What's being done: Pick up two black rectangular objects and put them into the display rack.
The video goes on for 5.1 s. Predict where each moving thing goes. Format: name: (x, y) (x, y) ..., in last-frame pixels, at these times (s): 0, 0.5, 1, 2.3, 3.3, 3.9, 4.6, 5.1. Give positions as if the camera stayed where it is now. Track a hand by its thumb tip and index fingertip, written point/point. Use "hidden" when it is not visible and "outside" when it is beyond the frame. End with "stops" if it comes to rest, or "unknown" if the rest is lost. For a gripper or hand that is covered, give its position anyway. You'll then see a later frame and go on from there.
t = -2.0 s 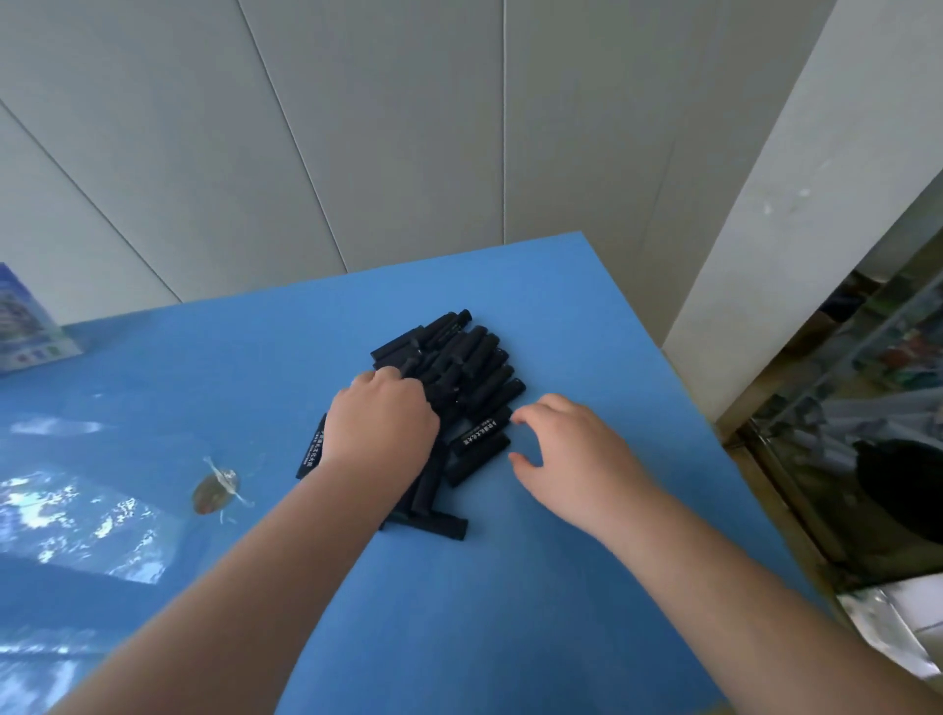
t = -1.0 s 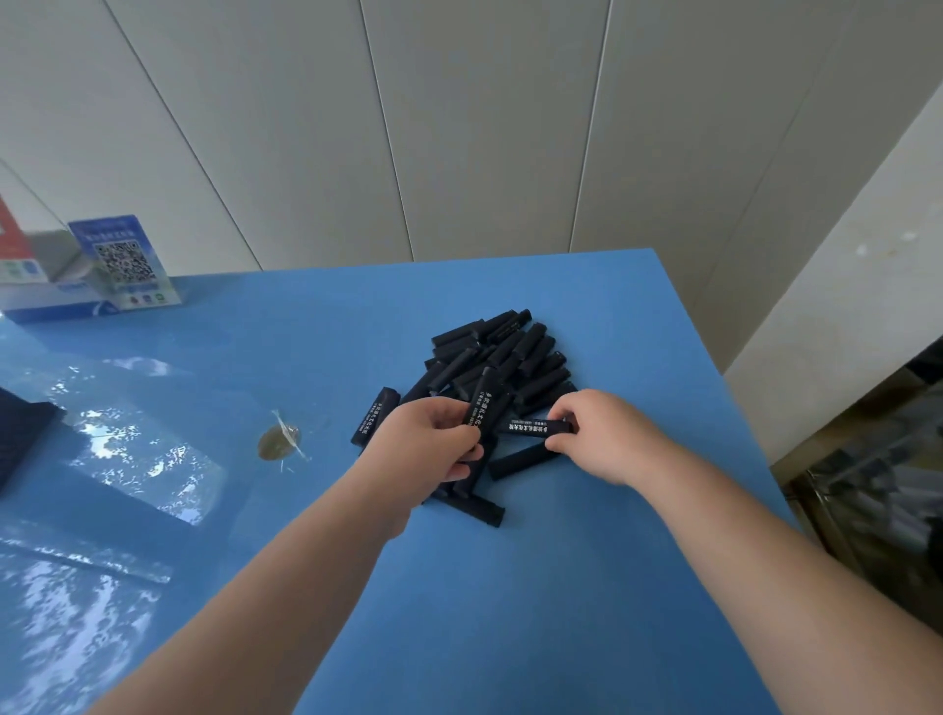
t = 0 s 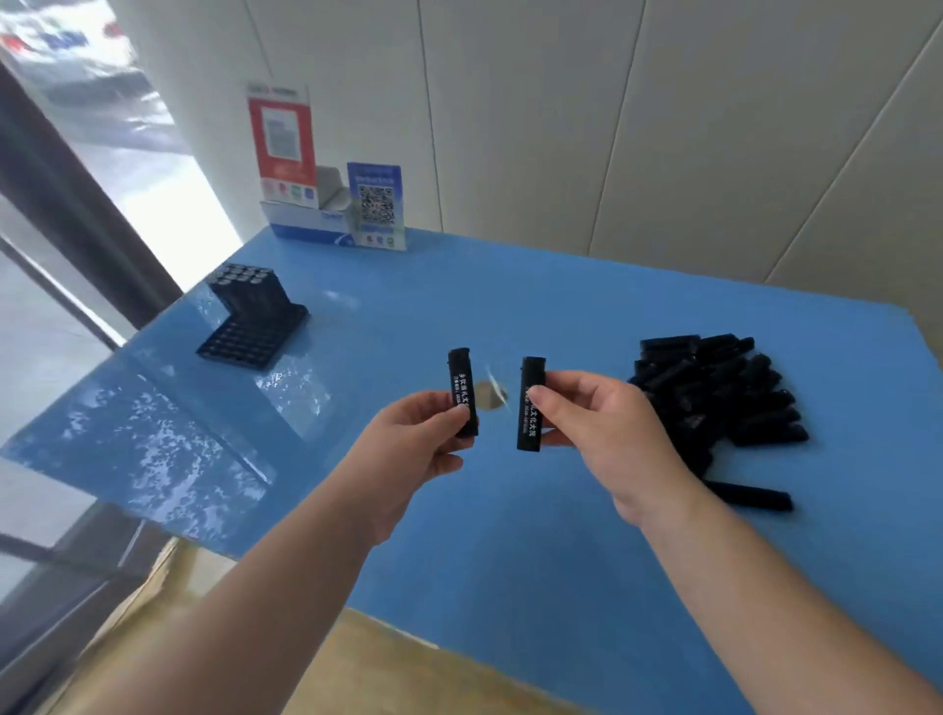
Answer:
black lighter: (463, 392) (120, 428) (99, 368) (255, 296) stops
black lighter: (530, 402) (169, 415) (140, 355) (248, 294) (262, 298) stops
left hand: (465, 414)/(476, 411) (97, 451)/(114, 429) (78, 365)/(88, 350) (229, 291)/(236, 280) (215, 299)/(228, 269) (275, 370)/(312, 321) (454, 592)/(501, 527) (638, 528)/(673, 482)
right hand: (534, 391)/(524, 383) (182, 403)/(168, 400) (148, 343)/(145, 339) (259, 300)/(251, 292) (273, 327)/(263, 312) (332, 429)/(376, 406) outside/(625, 714) (745, 688)/(805, 658)

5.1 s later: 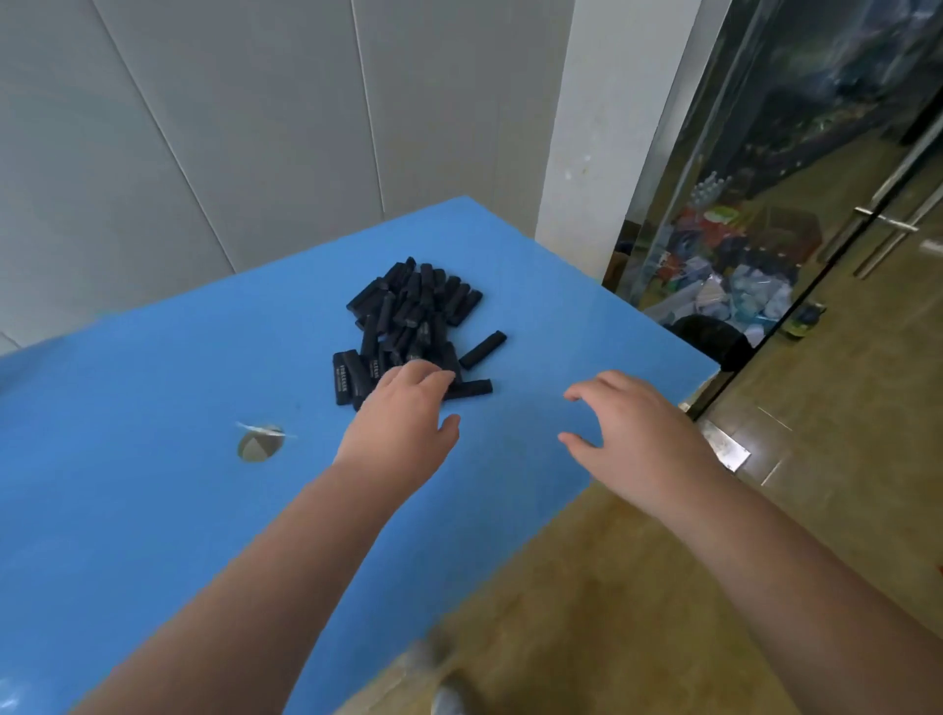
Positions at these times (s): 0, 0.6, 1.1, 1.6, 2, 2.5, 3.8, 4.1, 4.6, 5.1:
black lighter: hidden hidden (496, 300) (501, 285) (512, 278) (473, 311) outside outside outside outside
black lighter: (483, 349) (483, 349) (483, 349) (493, 339) (525, 293) (492, 320) outside outside outside outside
left hand: (452, 411)/(446, 367) (459, 361)/(442, 359) (468, 342)/(459, 354) (469, 326)/(481, 311) (478, 318)/(486, 300) (444, 360)/(454, 337) outside outside outside outside
right hand: (559, 428)/(565, 388) (522, 355)/(518, 332) (512, 345)/(501, 326) (508, 337)/(529, 342) (524, 284)/(524, 291) (476, 304)/(464, 308) outside outside outside outside

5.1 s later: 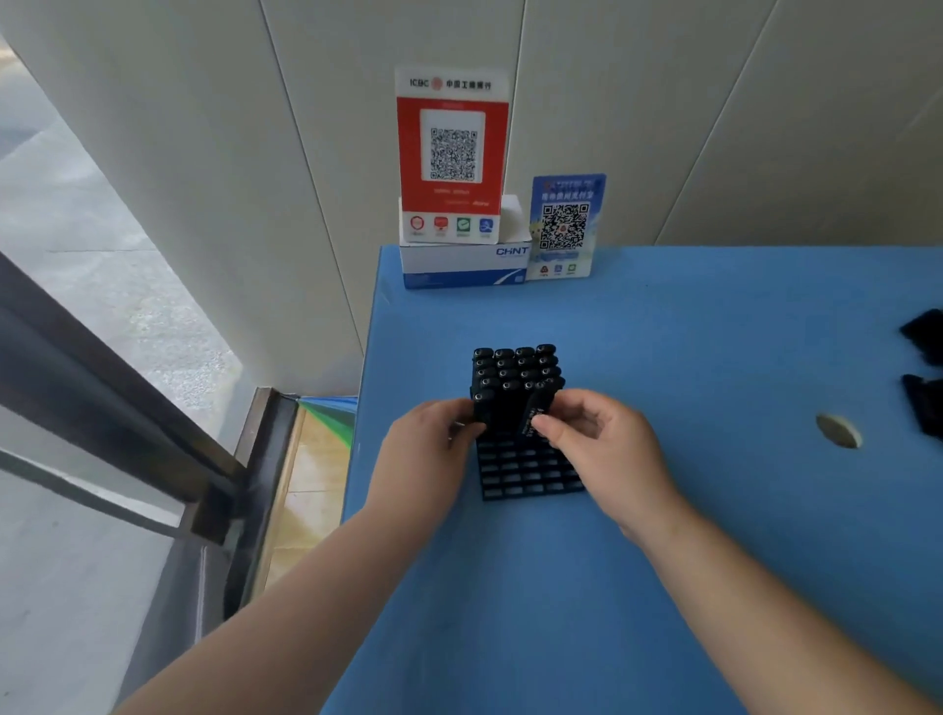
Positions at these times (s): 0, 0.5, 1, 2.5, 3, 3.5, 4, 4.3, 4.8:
black lighter: (483, 408) (488, 411) (493, 412) (505, 417) stops
black lighter: (536, 408) (519, 408) stops
left hand: (473, 425)/(489, 415) (475, 424)/(474, 423) (474, 423)/(473, 418) outside outside outside outside outside outside
right hand: (537, 420)/(535, 407) (520, 416)/(519, 405) (519, 420)/(514, 409) outside outside outside outside outside outside

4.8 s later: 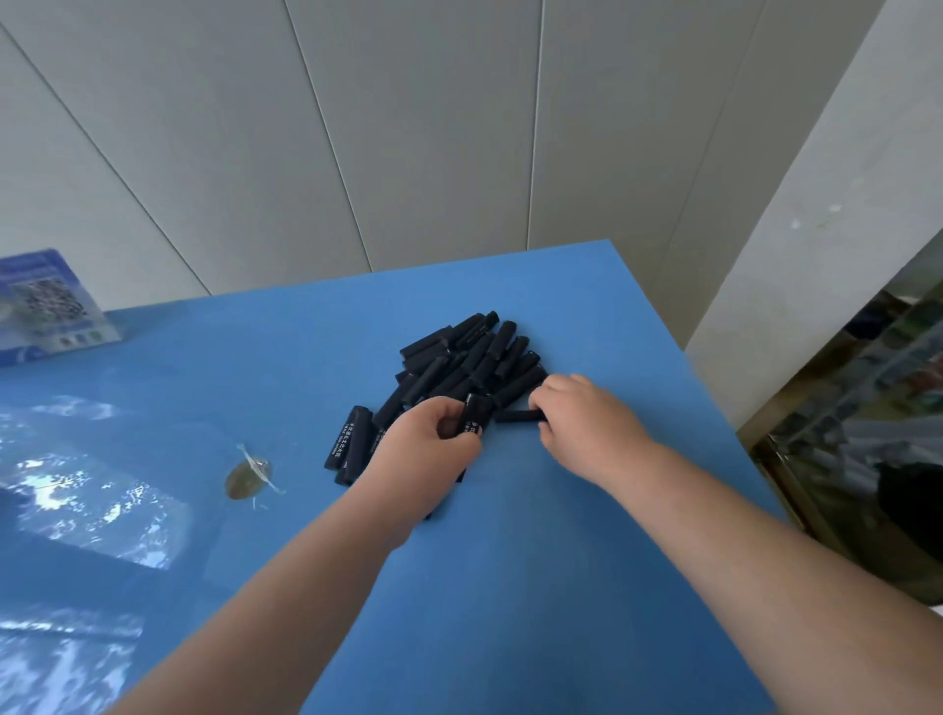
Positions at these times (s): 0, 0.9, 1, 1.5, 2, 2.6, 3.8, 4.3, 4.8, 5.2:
black lighter: (471, 423) (402, 478) (357, 503) (24, 661) outside outside outside outside outside hidden
black lighter: (522, 416) (466, 445) (422, 462) (73, 625) outside outside outside outside outside outside
left hand: (473, 436)/(483, 426) (402, 484)/(415, 468) (355, 509)/(369, 488) outside/(5, 657) outside outside outside outside outside outside
right hand: (550, 416)/(535, 408) (459, 427)/(454, 419) (413, 441)/(409, 433) (55, 617)/(38, 610) outside outside outside outside outside outside

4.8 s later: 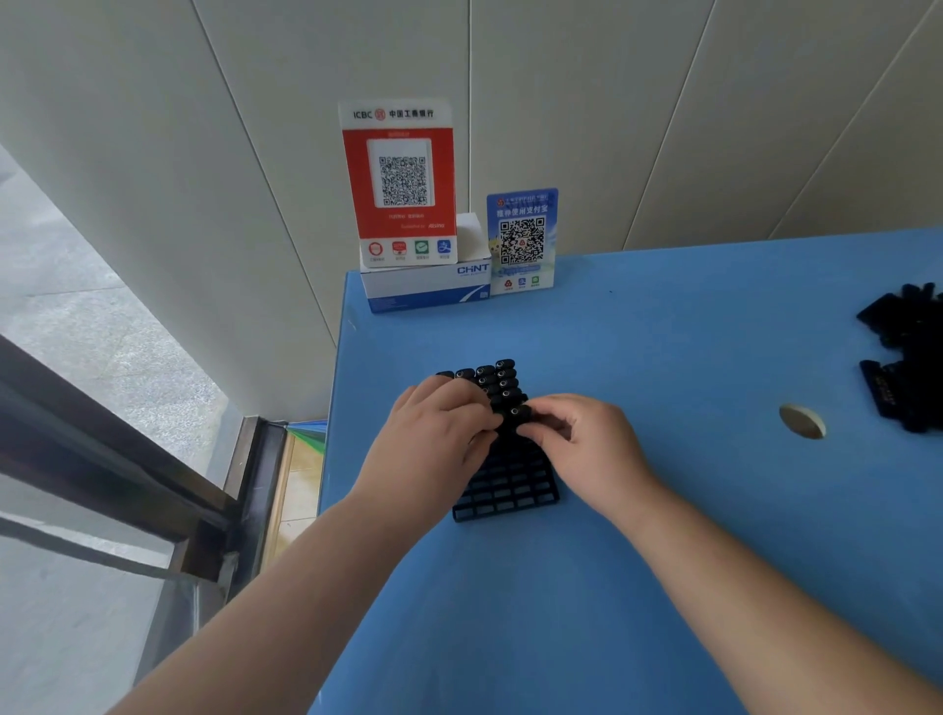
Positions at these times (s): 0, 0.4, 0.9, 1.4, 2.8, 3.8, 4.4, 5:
left hand: (486, 439)/(493, 423) (494, 440)/(494, 393) (687, 498)/(692, 424) outside outside outside outside outside
right hand: (520, 428)/(512, 414) (566, 455)/(567, 434) (858, 539)/(879, 485) outside outside outside outside outside

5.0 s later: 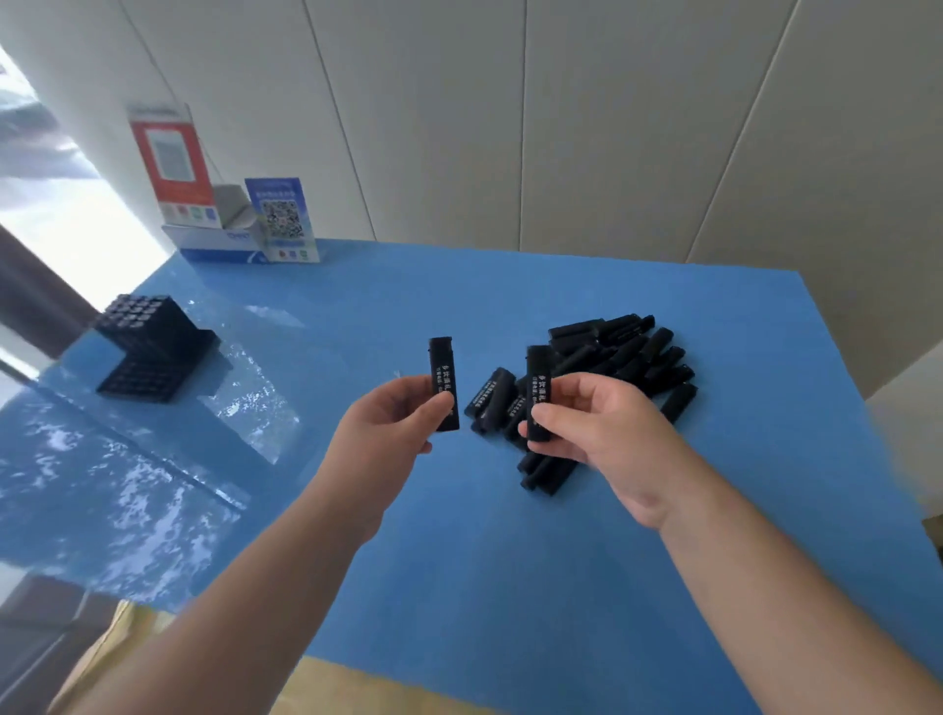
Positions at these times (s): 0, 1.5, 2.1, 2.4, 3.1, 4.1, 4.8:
black lighter: (443, 383) outside (70, 333) (96, 340) (111, 345) (110, 345) (45, 331)
black lighter: (539, 392) (6, 377) (38, 329) (43, 330) (81, 335) (89, 340) (59, 331)
left hand: (445, 397)/(450, 385) outside (82, 344)/(75, 347) (104, 355)/(103, 354) (113, 355)/(114, 352) (110, 357)/(111, 354) (116, 365)/(146, 329)
right hand: (537, 410)/(528, 403) (36, 385)/(46, 378) (93, 348)/(77, 340) (105, 351)/(95, 337) (129, 355)/(126, 346) (135, 367)/(134, 356) (185, 438)/(218, 413)

